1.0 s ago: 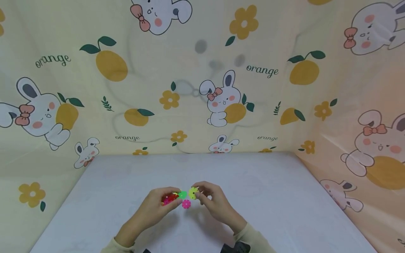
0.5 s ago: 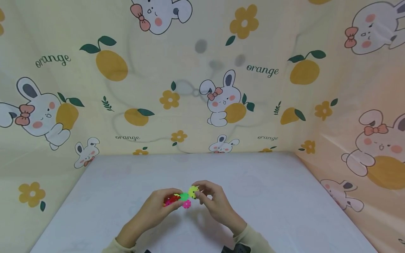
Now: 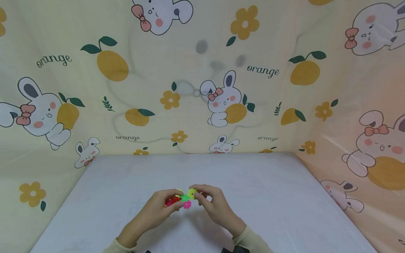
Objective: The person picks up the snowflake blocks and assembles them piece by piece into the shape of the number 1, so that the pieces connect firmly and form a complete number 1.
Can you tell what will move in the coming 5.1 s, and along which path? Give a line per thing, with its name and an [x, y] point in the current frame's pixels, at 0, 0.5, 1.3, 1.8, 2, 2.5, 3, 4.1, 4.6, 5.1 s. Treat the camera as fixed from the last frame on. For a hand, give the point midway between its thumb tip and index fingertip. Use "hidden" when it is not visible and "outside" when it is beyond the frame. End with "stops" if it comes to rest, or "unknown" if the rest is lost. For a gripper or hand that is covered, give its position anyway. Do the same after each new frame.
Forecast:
yellow snowflake block: [192, 194] [191, 193] [191, 194] [190, 194] [189, 194] [189, 195] [187, 195] [185, 197] [184, 195] [183, 194]
right hand: [195, 192] [195, 191] [194, 191] [194, 191] [193, 192] [192, 193] [192, 193] [193, 194] [200, 188] [197, 200]

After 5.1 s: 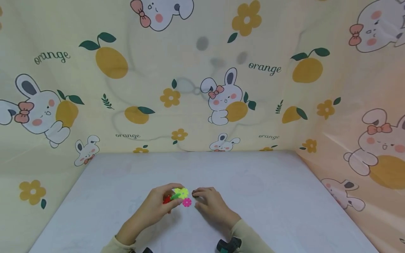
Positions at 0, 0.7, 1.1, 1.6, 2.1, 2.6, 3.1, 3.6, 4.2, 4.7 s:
right hand: [198, 199] [198, 198] [198, 202] [199, 196] [198, 187] [196, 188] [194, 190] stops

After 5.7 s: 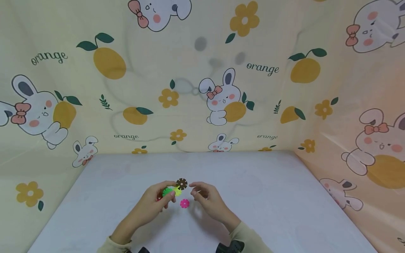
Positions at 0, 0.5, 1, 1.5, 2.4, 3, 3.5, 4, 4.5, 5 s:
multicolored snowflake block chain: [165, 194] [165, 194] [164, 194] [164, 196] [163, 197] [163, 199] [163, 199] stops
yellow snowflake block: [176, 190] [176, 190] [176, 190] [176, 192] [173, 192] [174, 197] [176, 199] [176, 200] [174, 201] [171, 201]
brown snowflake block: [182, 184] [182, 183] [182, 184] [182, 187] [179, 186] [181, 192] [182, 193] [182, 194] [180, 195] [178, 197]
pink snowflake block: [185, 203] [185, 203] [185, 208] [186, 211] [191, 191] [192, 188] [192, 189] [192, 191] [190, 191] [187, 194]
left hand: [182, 189] [181, 188] [181, 189] [181, 190] [183, 189] [186, 193] [185, 193] [185, 193] [185, 195] [184, 200]
right hand: [194, 189] [189, 200] [188, 209] [187, 211] [192, 189] [194, 186] [195, 186] [193, 188] [190, 190] [187, 193]

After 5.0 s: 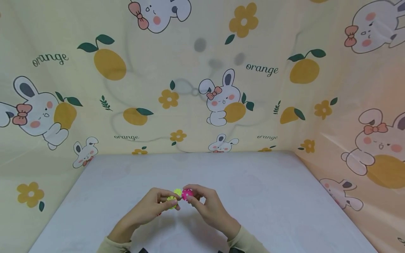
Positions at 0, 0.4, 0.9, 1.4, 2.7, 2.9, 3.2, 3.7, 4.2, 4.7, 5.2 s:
multicolored snowflake block chain: [164, 202] [163, 202] [164, 201] [163, 201] [159, 206] [157, 208] stops
yellow snowflake block: [171, 202] [171, 200] [171, 200] [172, 199] [169, 197] [167, 196] [164, 194] [163, 194] [163, 194] [164, 194] [166, 196]
pink snowflake block: [187, 194] [187, 193] [187, 194] [187, 192] [182, 190] [181, 189] [178, 186] [177, 185] [177, 186] [178, 186] [180, 188]
yellow snowflake block: [178, 192] [178, 192] [178, 192] [178, 192] [178, 192] [178, 192] [178, 192] [178, 192] [178, 193] [182, 196] [188, 195]
left hand: [184, 201] [184, 200] [184, 201] [185, 198] [182, 194] [181, 193] [178, 190] [176, 190] [177, 189] [177, 190] [179, 192]
right hand: [187, 193] [187, 193] [187, 194] [188, 192] [192, 187] [193, 187] [190, 188] [184, 192] [183, 194] [184, 194] [189, 192]

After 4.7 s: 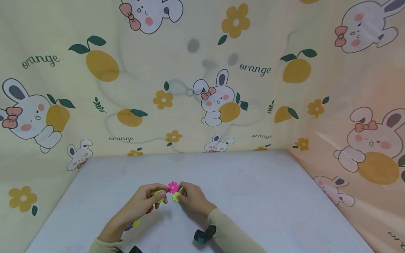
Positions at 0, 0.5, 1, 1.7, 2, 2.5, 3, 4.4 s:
pink snowflake block: [173, 187] [175, 189] [175, 189] [177, 191] [177, 192] [177, 195] [174, 200] [173, 198]
yellow snowflake block: [177, 197] [182, 195] [189, 188] [188, 187] [187, 189] [185, 193] [181, 197] [180, 194]
left hand: [173, 191] [175, 193] [175, 193] [177, 196] stops
right hand: [180, 194] [184, 192] [192, 185] [192, 185] [191, 186] [189, 189] [185, 193] [185, 190]

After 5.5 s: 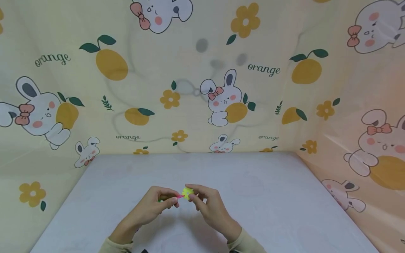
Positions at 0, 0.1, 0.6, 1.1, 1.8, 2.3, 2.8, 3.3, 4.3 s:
multicolored snowflake block chain: [161, 202] [161, 202] [161, 202] [161, 202] [161, 208] [163, 214] [168, 213] [176, 212] [195, 207]
brown snowflake block: hidden hidden hidden hidden hidden hidden [181, 200] [186, 198] [201, 188]
pink snowflake block: [180, 197] [180, 197] [180, 196] [180, 196] [181, 195] [182, 194] [186, 194] [191, 191] [204, 181]
yellow snowflake block: [188, 193] [188, 193] [188, 192] [188, 193] [189, 192] [190, 189] [194, 189] [196, 186] [207, 175]
left hand: [184, 199] [184, 198] [185, 198] [186, 198] [186, 196] [187, 195] [189, 195] [190, 198] [198, 213]
right hand: [190, 191] [190, 191] [190, 191] [189, 191] [190, 190] [192, 187] [190, 190] [194, 190] [206, 180]

